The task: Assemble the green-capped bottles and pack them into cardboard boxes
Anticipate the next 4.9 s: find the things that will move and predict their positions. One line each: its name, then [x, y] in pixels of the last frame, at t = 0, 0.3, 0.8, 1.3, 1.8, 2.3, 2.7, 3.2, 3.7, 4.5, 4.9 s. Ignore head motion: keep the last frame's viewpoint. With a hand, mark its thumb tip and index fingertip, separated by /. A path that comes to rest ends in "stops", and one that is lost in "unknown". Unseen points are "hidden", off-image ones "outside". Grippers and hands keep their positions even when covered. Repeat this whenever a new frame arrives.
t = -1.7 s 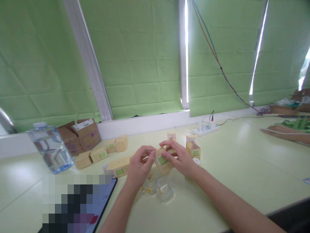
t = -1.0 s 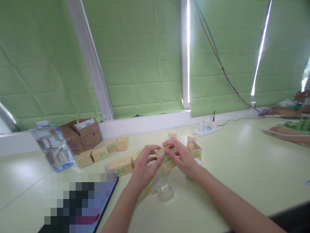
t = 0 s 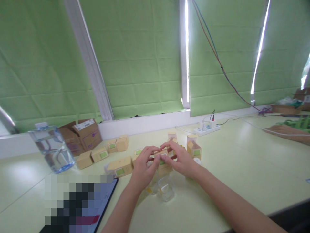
small tan cardboard box with green label: [163, 162] [164, 160] [174, 151] [177, 157] [177, 151] [180, 150] [183, 153] hidden hidden hidden hidden
green bottle cap: hidden hidden [192, 172] [192, 172] [192, 172] [192, 172] [192, 172] [192, 172] [192, 172] [192, 171] [185, 164]
left hand: [160, 155]/[162, 152] [161, 158]/[162, 151] [156, 157]/[159, 155] [156, 157]/[160, 157] [156, 159]/[161, 159] [157, 160]/[161, 160] [157, 160]/[162, 161] [157, 161]/[162, 162] [158, 161]/[162, 162] [188, 174]/[191, 169] [183, 167]/[186, 165]
right hand: [163, 157]/[161, 150] [163, 163]/[158, 150] [174, 152]/[171, 140] [177, 158]/[170, 148] [179, 152]/[170, 144] [181, 154]/[175, 145] [184, 151]/[180, 153] [185, 164]/[181, 160] [171, 156]/[170, 158] [173, 143]/[171, 144] [173, 142]/[172, 143]

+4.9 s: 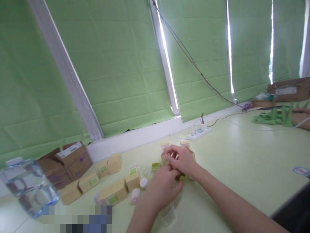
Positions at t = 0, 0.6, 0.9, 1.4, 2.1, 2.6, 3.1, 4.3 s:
green bottle cap: [183, 178] [155, 172] [155, 174] [155, 174] [155, 174] [156, 174] [156, 172] [159, 167]
left hand: [181, 182]/[183, 179] [157, 180]/[155, 164] [158, 182]/[161, 169] [157, 180]/[160, 166] [157, 179]/[159, 166] [159, 182]/[159, 168] [159, 177]/[158, 164] [154, 168]/[156, 164]
right hand: [167, 156]/[166, 157] [159, 170]/[158, 170] [159, 177]/[161, 175] [158, 175]/[157, 177] [159, 176]/[156, 179] [160, 176]/[157, 179] [158, 171]/[155, 173] [161, 164]/[160, 168]

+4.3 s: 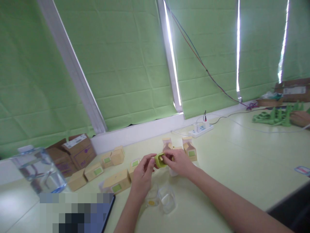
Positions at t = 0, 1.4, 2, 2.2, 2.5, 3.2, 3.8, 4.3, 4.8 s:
green bottle cap: [160, 161] [160, 165] [151, 160] [147, 157] [147, 158] [151, 160] stops
white rounded insert: hidden hidden hidden hidden [172, 171] hidden hidden [158, 160] [159, 160]
left hand: [155, 160]/[157, 157] [158, 166]/[157, 156] [155, 163]/[151, 153] [149, 159]/[145, 150] [149, 160]/[145, 150] [156, 165]/[151, 154] [155, 162]/[152, 155] [159, 167]/[156, 156] [159, 167]/[156, 156]
right hand: [162, 157]/[161, 161] [162, 162]/[160, 164] [166, 170]/[165, 166] [168, 178]/[166, 169] [174, 178]/[167, 171] [166, 165]/[151, 165] [164, 157]/[158, 154] [158, 163]/[157, 157] [159, 161]/[158, 156]

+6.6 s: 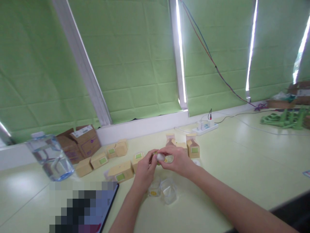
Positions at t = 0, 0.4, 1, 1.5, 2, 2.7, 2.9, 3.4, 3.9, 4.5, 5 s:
green bottle cap: [157, 157] [155, 157] [155, 156] [157, 157] [157, 159] [157, 159] [157, 159] [157, 159] [157, 160] [156, 155] [151, 154]
white rounded insert: [160, 157] [159, 156] [160, 155] [161, 157] [160, 157] [161, 156] [161, 158] [160, 157] [161, 157] [160, 152] [155, 151]
left hand: [156, 155]/[159, 152] [155, 154]/[158, 151] [155, 153]/[159, 148] [156, 154]/[160, 151] [156, 153]/[160, 151] [156, 154]/[160, 151] [157, 155]/[160, 152] [156, 154]/[160, 151] [156, 154]/[160, 150] [161, 160]/[157, 148] [156, 158]/[152, 147]
right hand: [160, 161]/[156, 154] [160, 159]/[155, 152] [159, 160]/[156, 150] [161, 160]/[158, 153] [161, 160]/[157, 153] [161, 160]/[158, 153] [162, 161]/[158, 154] [161, 161]/[157, 154] [160, 161]/[156, 153] [163, 153]/[161, 151] [153, 190]/[156, 180]

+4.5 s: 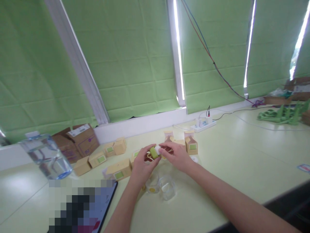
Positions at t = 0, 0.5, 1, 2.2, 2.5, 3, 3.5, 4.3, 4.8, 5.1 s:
small tan cardboard box with green label: [169, 138] [169, 138] [169, 138] [169, 138] [169, 138] [169, 138] [169, 138] [169, 138] [172, 131] [170, 133]
green bottle cap: [154, 153] [149, 151] [145, 149] [156, 154] [158, 151] [157, 154] [157, 153] [163, 142] [166, 141] [167, 140]
white rounded insert: [158, 150] [153, 149] [150, 146] hidden hidden hidden hidden hidden hidden hidden
clear bottle with yellow sticker: [153, 184] [152, 185] [159, 158] [163, 153] [164, 150] [163, 152] [161, 153] [165, 149] [169, 145] [170, 145]
small yellow loop: [149, 155] [143, 155] [140, 155] [150, 156] [152, 154] hidden hidden [161, 138] [164, 137] [165, 136]
left hand: [159, 157]/[155, 146] [154, 156]/[150, 145] [153, 152]/[147, 143] [162, 162]/[155, 150] [158, 155]/[156, 147] [156, 154]/[156, 151] [155, 151]/[156, 146] [152, 150]/[154, 146] [167, 145]/[170, 142] [166, 144]/[170, 138]
right hand: [160, 150]/[159, 148] [151, 187]/[155, 177] [158, 156]/[156, 153] [161, 150]/[158, 146] [162, 149]/[159, 144] [160, 151]/[157, 147] [157, 155]/[159, 147] [165, 145]/[164, 138] [169, 141]/[165, 137] [169, 140]/[166, 135]

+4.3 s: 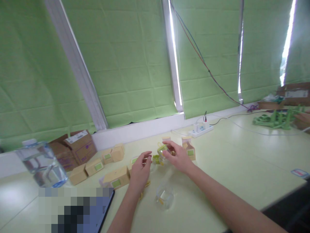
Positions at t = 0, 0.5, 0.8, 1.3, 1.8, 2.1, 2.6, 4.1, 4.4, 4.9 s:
small tan cardboard box with green label: [167, 140] [168, 139] [165, 141] [163, 140] [154, 155] [148, 162] [155, 167] [157, 169] stops
green bottle cap: [162, 149] [164, 147] [166, 146] [168, 143] [162, 151] [157, 161] [158, 154] hidden hidden hidden
clear bottle with yellow sticker: [164, 155] [166, 152] [167, 152] [169, 149] [164, 158] [160, 167] [159, 161] hidden hidden hidden
small yellow loop: [159, 144] [162, 143] [163, 142] [165, 139] [159, 146] [152, 156] [156, 149] hidden hidden hidden
left hand: [151, 156]/[153, 153] [165, 152]/[168, 148] [165, 150]/[169, 144] [165, 147]/[167, 139] [156, 161]/[153, 152] [153, 166]/[150, 157] [158, 167]/[151, 158] [154, 163]/[153, 160] [151, 159]/[145, 150] [151, 159]/[152, 157]
right hand: [164, 152]/[162, 144] [167, 147]/[163, 143] [168, 146]/[164, 141] [170, 143]/[166, 140] [168, 153]/[161, 147] [160, 162]/[155, 157] [158, 159]/[159, 149] [158, 162]/[152, 154] [157, 163]/[152, 159] [157, 164]/[153, 157]

